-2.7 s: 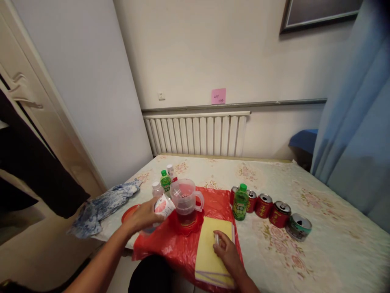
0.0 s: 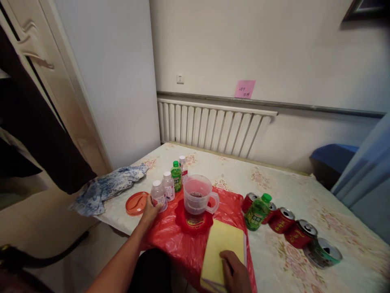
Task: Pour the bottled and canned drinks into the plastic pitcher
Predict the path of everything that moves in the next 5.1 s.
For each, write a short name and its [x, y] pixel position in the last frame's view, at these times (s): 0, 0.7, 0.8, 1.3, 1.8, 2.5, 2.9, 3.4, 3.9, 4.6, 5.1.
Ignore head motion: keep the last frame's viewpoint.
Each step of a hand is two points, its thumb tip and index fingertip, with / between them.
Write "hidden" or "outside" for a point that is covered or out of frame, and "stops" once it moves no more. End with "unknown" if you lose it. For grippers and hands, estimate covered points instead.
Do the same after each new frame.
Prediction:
clear bottle with white and pink label: [159, 196] [168, 205] stops
green tea bottle: [257, 212] [257, 212] [257, 212] [255, 212] [252, 231] [197, 232] [171, 194] [168, 182] [171, 174] stops
green bottle cap: [266, 198] [266, 198] [266, 198] [264, 196] [271, 209] [253, 211] [228, 248] stops
left hand: [163, 203]/[158, 196] [180, 236]/[179, 232] [188, 247]/[188, 242] [190, 252]/[192, 249] [229, 261]/[222, 229] [195, 259]/[199, 230] [169, 211]/[170, 192] [165, 183]/[173, 179] [177, 175]/[180, 175] stops
right hand: [224, 259]/[220, 258] [229, 255]/[223, 253] [237, 244]/[231, 240] [263, 199]/[262, 191] [268, 214]/[264, 212] [252, 219]/[244, 210] [227, 250]/[223, 243] stops

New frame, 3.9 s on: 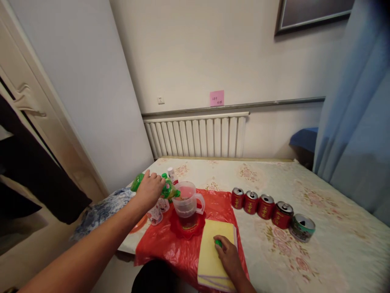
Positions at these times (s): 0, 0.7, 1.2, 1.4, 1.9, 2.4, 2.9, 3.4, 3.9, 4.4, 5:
green tea bottle: [157, 186] [159, 186] [158, 185] [158, 186] [156, 198] [159, 225] [187, 260] [190, 264] [190, 272] [188, 262] [142, 236]
green bottle cap: [218, 243] [218, 243] [218, 243] [218, 243] [218, 243] [218, 243] [207, 226] [205, 236] [205, 241] [202, 234] [138, 215]
left hand: [159, 186]/[163, 185] [162, 187]/[165, 183] [161, 187]/[164, 184] [160, 187]/[163, 184] [149, 202]/[155, 194] [162, 236]/[167, 218] [187, 280]/[193, 250] [188, 288]/[196, 257] outside/[197, 266] [188, 285]/[192, 250] [148, 242]/[139, 230]
right hand: [217, 244]/[214, 239] [218, 245]/[213, 239] [217, 245]/[214, 239] [217, 245]/[214, 239] [217, 245]/[214, 239] [217, 245]/[214, 240] [210, 232]/[203, 222] [210, 240]/[201, 233] [212, 244]/[202, 239] [206, 234]/[202, 223] [213, 254]/[209, 246]

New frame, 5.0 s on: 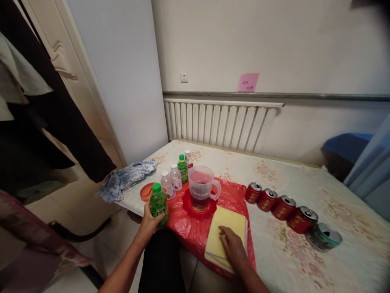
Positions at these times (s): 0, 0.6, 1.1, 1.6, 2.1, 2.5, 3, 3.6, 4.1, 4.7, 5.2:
green tea bottle: [158, 206] [157, 197] [158, 196] stops
green bottle cap: [157, 187] [152, 183] [155, 181] stops
left hand: [164, 212]/[156, 200] [162, 202]/[156, 193] [164, 206]/[158, 197] [163, 207]/[159, 199] [163, 207]/[159, 199] [163, 207]/[159, 198] [163, 208]/[159, 198] [160, 211]/[156, 206] [210, 241]/[211, 232] [209, 223]/[208, 225] [211, 221]/[208, 223]
right hand: [223, 236]/[219, 228] [222, 239]/[217, 238] [222, 239]/[218, 239] [222, 239]/[218, 240] [222, 239]/[217, 239] [222, 239]/[217, 239] [222, 239]/[218, 239] [224, 241]/[218, 239] [230, 245]/[223, 239] [305, 247]/[299, 243] [323, 236]/[331, 226]

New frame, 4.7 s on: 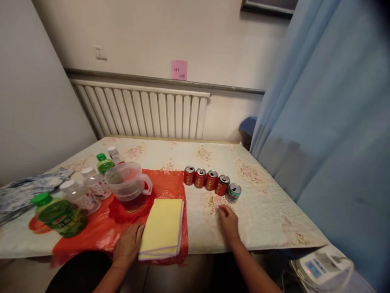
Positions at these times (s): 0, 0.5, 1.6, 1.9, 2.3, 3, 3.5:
teal drink can: [233, 193] [234, 192] [179, 178] [155, 167] [131, 165] [128, 165] [124, 166]
left hand: [142, 226]/[143, 227] [145, 222]/[144, 225] [155, 207]/[158, 212] [161, 208]/[164, 211] [161, 211]/[163, 211] stops
right hand: [220, 210]/[218, 208] [232, 196]/[237, 187] [177, 185]/[180, 171] [158, 173]/[154, 159] [141, 167]/[128, 157] [138, 163]/[125, 159] [133, 165]/[121, 162]

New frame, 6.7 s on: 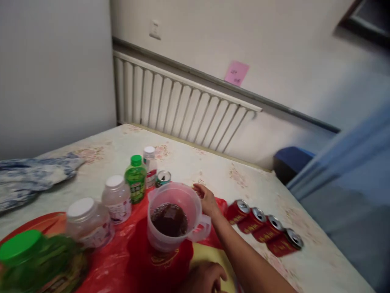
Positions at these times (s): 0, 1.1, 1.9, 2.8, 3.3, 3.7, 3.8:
red drink can: [285, 243] [287, 245] [228, 196] [203, 193] stops
right hand: [191, 195]/[192, 186] [282, 249]/[287, 245] [234, 208]/[232, 184] [215, 192]/[198, 182] [215, 192]/[196, 183] stops

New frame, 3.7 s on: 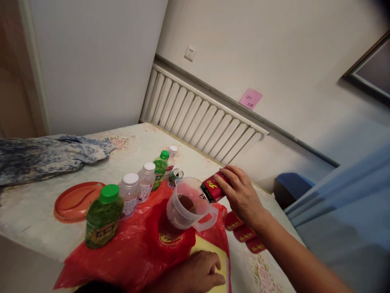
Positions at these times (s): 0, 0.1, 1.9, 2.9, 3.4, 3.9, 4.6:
red drink can: [215, 187] [215, 187] [191, 179] stops
red drink can: [257, 244] [257, 244] [257, 244] [262, 249] [241, 212] [218, 189] [221, 183]
right hand: [226, 187]/[214, 177] [226, 187]/[213, 178] [214, 215]/[215, 203] [261, 250]/[268, 243] [246, 216]/[250, 199] [228, 190]/[222, 175] [228, 183]/[219, 173]

